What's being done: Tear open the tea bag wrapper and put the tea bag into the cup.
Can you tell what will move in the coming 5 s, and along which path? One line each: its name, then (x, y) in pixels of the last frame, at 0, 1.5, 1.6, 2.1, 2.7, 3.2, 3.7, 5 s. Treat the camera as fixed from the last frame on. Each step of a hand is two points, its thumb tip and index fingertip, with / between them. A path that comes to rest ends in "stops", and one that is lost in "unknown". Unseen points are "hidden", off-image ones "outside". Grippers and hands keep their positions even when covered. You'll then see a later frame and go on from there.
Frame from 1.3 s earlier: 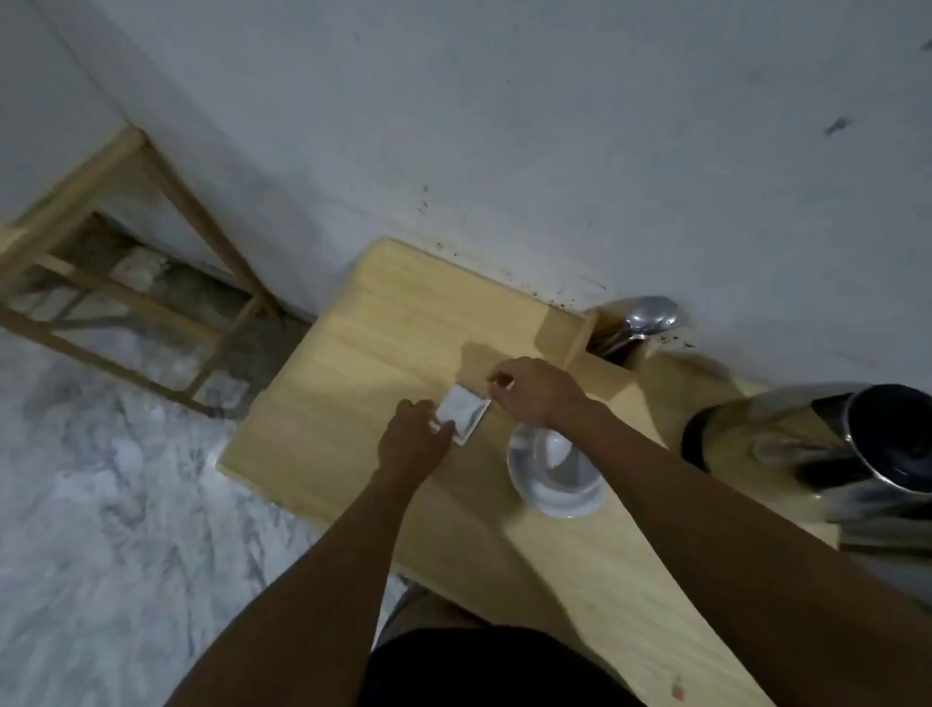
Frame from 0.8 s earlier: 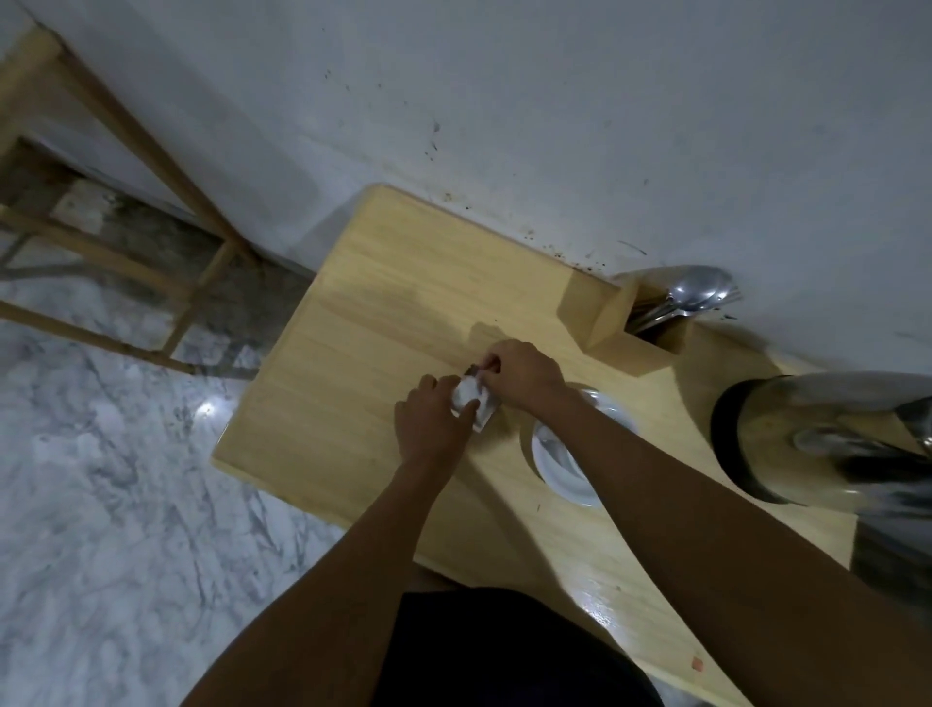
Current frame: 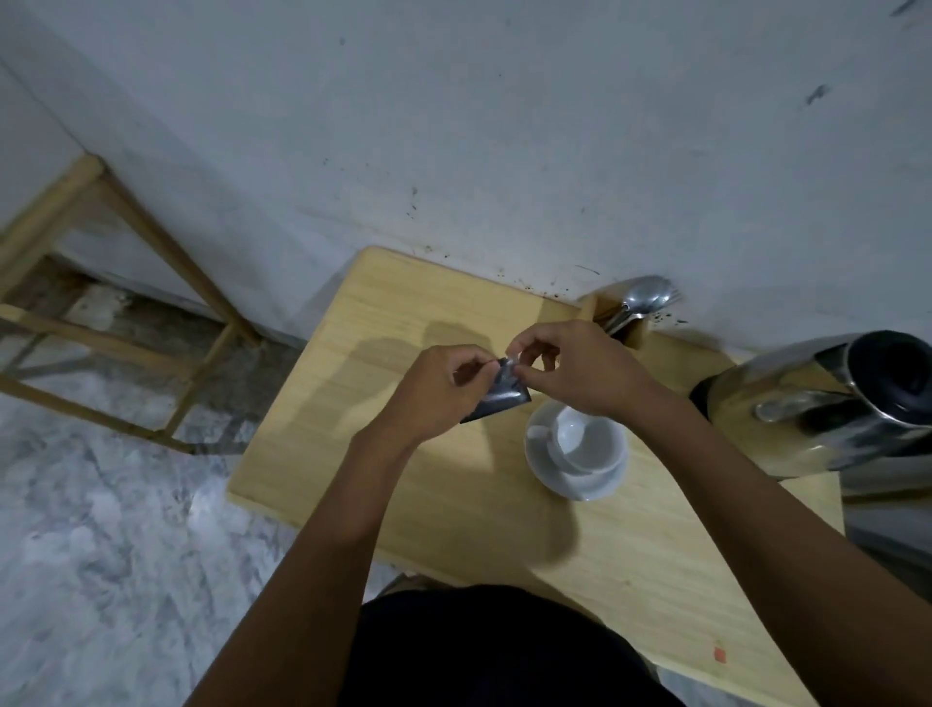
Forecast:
silver foil tea sachet: (499, 391) (538, 354) (540, 354) (527, 352) (517, 339) (488, 342) (454, 382) (617, 445)
narrow foil wrapper strip: hidden hidden hidden hidden hidden (562, 332) (487, 396) (472, 405)
left hand: (494, 364)/(504, 373) (532, 312)/(546, 326) (532, 312)/(548, 331) (524, 299)/(542, 313) (518, 304)/(525, 324) (487, 311)/(496, 336) (450, 359)/(465, 367) (621, 423)/(605, 450)
right hand: (513, 367)/(508, 360) (550, 320)/(548, 312) (553, 318)/(550, 315) (541, 307)/(540, 306) (546, 302)/(542, 298) (584, 328)/(574, 327) (487, 377)/(493, 372) (591, 472)/(629, 443)

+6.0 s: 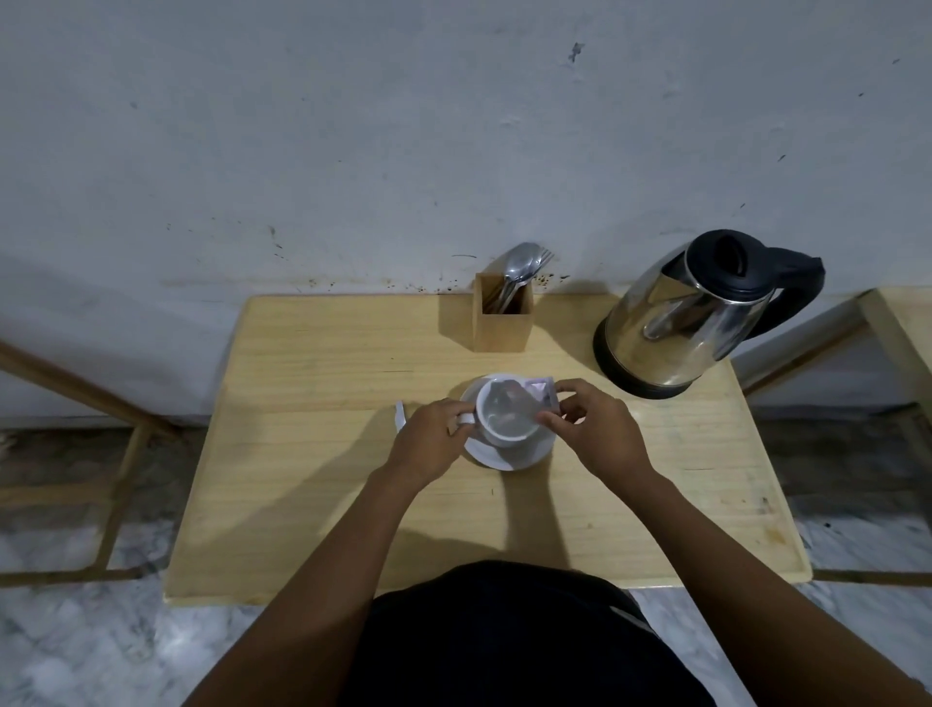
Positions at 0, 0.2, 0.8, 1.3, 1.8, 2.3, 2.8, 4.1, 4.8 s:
silver foil tea sachet: (533, 396) (530, 393) (528, 390) (523, 390) (520, 395) (520, 392) (519, 397) (507, 391) (447, 398)
left hand: (473, 420)/(481, 417) (468, 421)/(477, 414) (467, 420)/(472, 421) (468, 419)/(475, 414) (468, 418)/(473, 416) (468, 420)/(473, 419) (470, 419)/(477, 412) (491, 389)/(488, 376) (434, 394)/(429, 421)
right hand: (538, 416)/(547, 398) (538, 414)/(557, 410) (539, 405)/(550, 394) (540, 403)/(542, 384) (540, 396)/(539, 388) (540, 398)/(540, 385) (541, 398)/(541, 399) (532, 394)/(532, 393) (493, 428)/(527, 370)

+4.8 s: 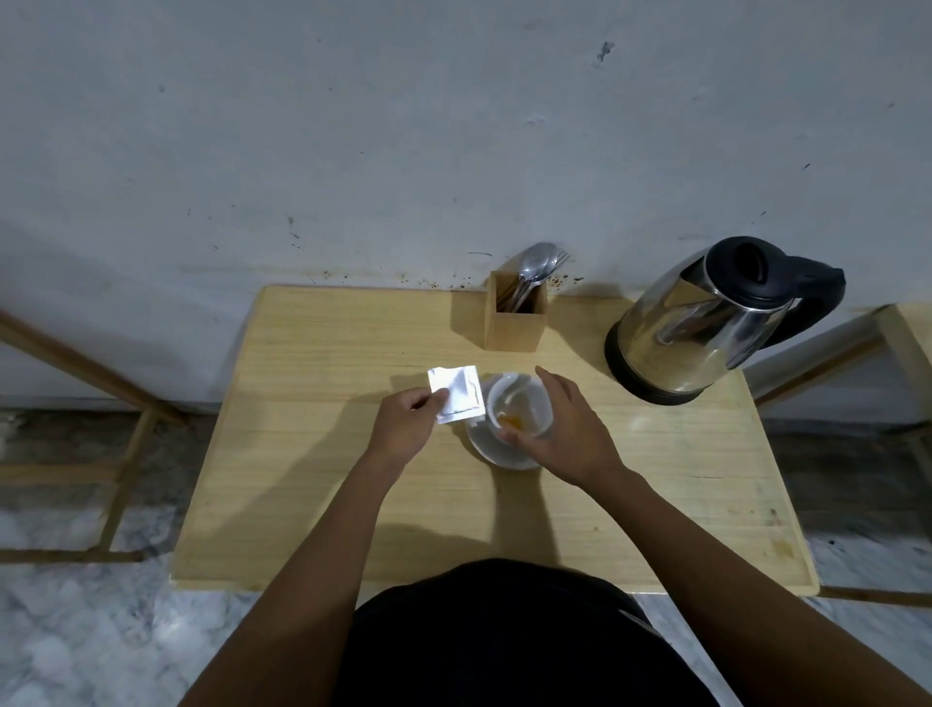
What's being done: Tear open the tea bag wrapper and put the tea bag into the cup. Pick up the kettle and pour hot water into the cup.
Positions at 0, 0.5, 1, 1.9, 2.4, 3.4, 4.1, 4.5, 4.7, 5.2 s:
silver foil tea sachet: (457, 394) (429, 421) (432, 420) (417, 420) stops
steel electric kettle with black handle: (709, 321) (709, 321) (709, 321) (709, 321) (716, 323) (713, 313) (668, 366) (668, 386) stops
left hand: (445, 389)/(439, 416) (416, 422)/(399, 406) (436, 443)/(428, 424) (484, 398)/(489, 412) (486, 397)/(486, 412) (489, 400)/(493, 412) (490, 408)/(488, 402) (488, 410)/(489, 402) (478, 417)/(487, 400) (478, 417)/(490, 402)
right hand: (502, 426)/(538, 369) (501, 422)/(527, 374) (501, 425)/(525, 379) (777, 289)/(806, 268) (778, 260)/(783, 282) (765, 242)/(779, 264) (632, 307)/(659, 285) (608, 341)/(637, 315) (606, 349)/(636, 320) (599, 350)/(627, 317)

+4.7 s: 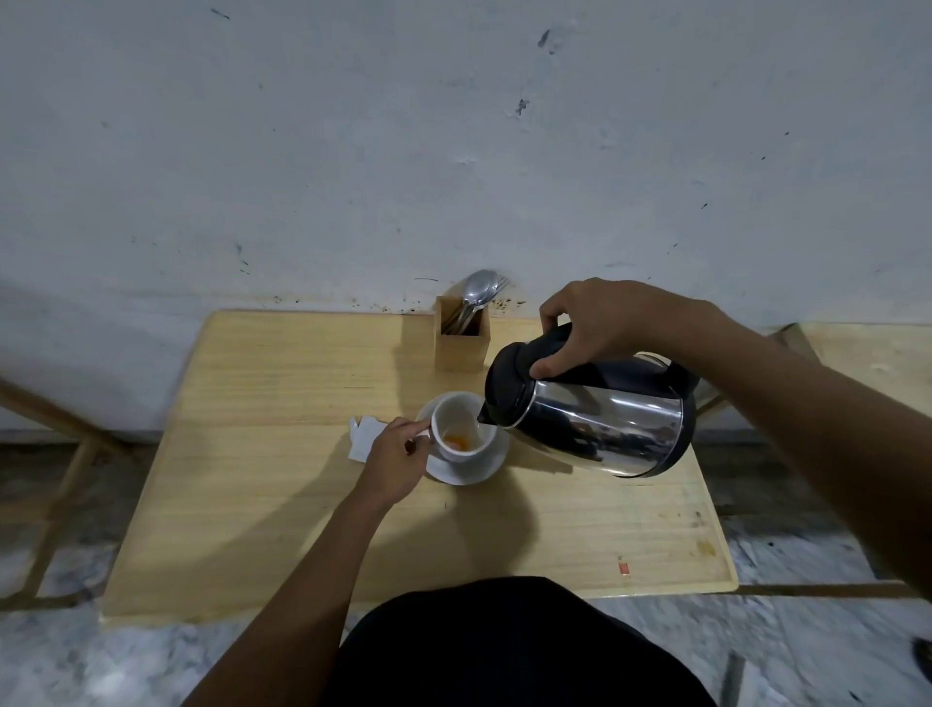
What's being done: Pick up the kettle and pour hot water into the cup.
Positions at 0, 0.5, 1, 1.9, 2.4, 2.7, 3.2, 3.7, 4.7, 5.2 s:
steel electric kettle with black handle: (588, 405) (593, 401) (600, 399) (630, 384) (625, 399) (624, 406) (615, 410) (614, 398) (625, 341) (631, 343)
left hand: (424, 435)/(434, 418) (424, 435)/(436, 420) (424, 434)/(436, 419) (423, 435)/(435, 421) (423, 434)/(437, 422) (424, 435)/(438, 421) (425, 436)/(437, 423) (426, 432)/(439, 424) (433, 424)/(435, 425) (433, 425)/(442, 439)
right hand: (529, 369)/(557, 342) (523, 369)/(549, 339) (528, 366)/(556, 334) (546, 346)/(580, 316) (545, 363)/(578, 334) (545, 368)/(578, 339) (564, 367)/(595, 340) (655, 315)/(672, 344) (703, 280)/(703, 306) (722, 270)/(723, 314)

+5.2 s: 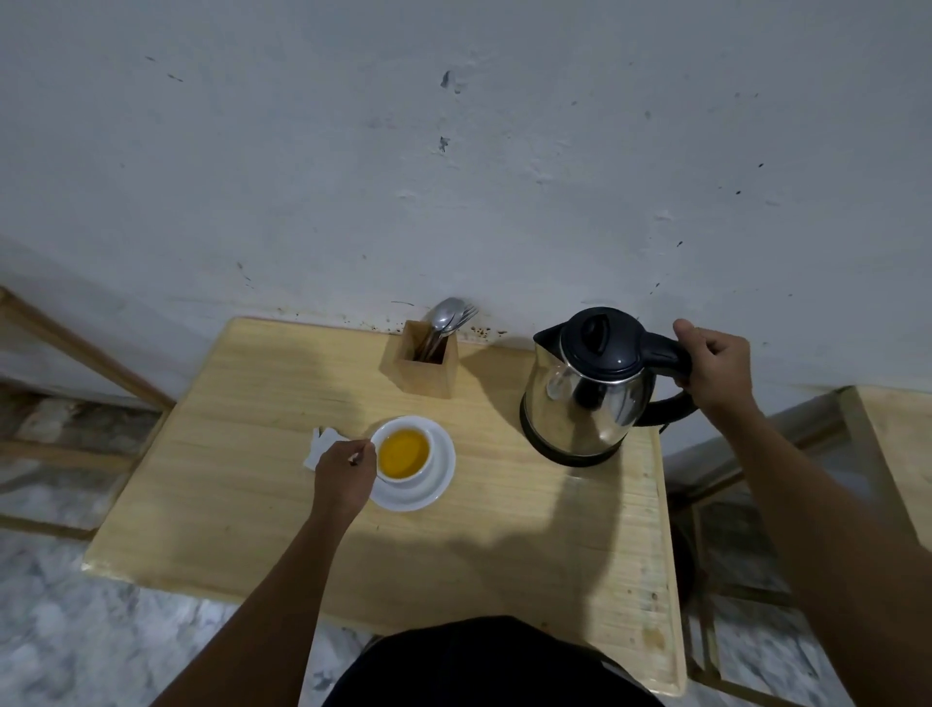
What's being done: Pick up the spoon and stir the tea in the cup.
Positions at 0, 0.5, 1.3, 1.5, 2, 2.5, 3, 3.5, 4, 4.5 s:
steel electric kettle with black handle: (588, 388) (589, 387) (611, 384) stops
metal spoon: hidden hidden hidden (434, 326) (434, 330) (425, 321) (456, 379) (450, 442) (448, 459) (456, 454)
right hand: (678, 318)/(679, 368) (685, 323)/(668, 358) (437, 324)/(441, 320) (440, 318)/(453, 292) (434, 325)/(448, 299) (420, 322)/(422, 321) (476, 320)/(458, 337) (440, 414)/(427, 410) (445, 449)/(426, 438) (459, 467)/(444, 457)

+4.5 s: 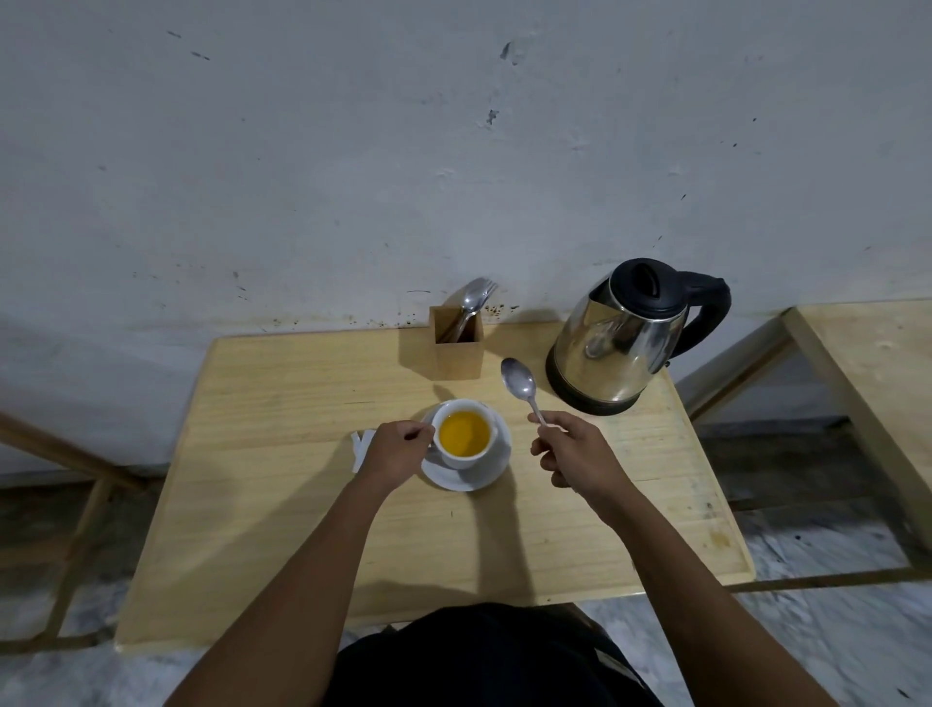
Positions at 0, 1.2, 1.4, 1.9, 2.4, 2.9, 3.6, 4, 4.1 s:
metal spoon: (537, 414) (470, 427) (474, 414) (466, 421) (471, 428) (479, 430) (482, 438) (497, 424) (501, 424)
right hand: (544, 426)/(525, 420) (475, 408)/(486, 419) (490, 386)/(495, 399) (471, 399)/(477, 404) (476, 406)/(485, 404) (487, 404)/(496, 400) (495, 409)/(502, 413) (516, 428)/(513, 428) (523, 435)/(519, 433)

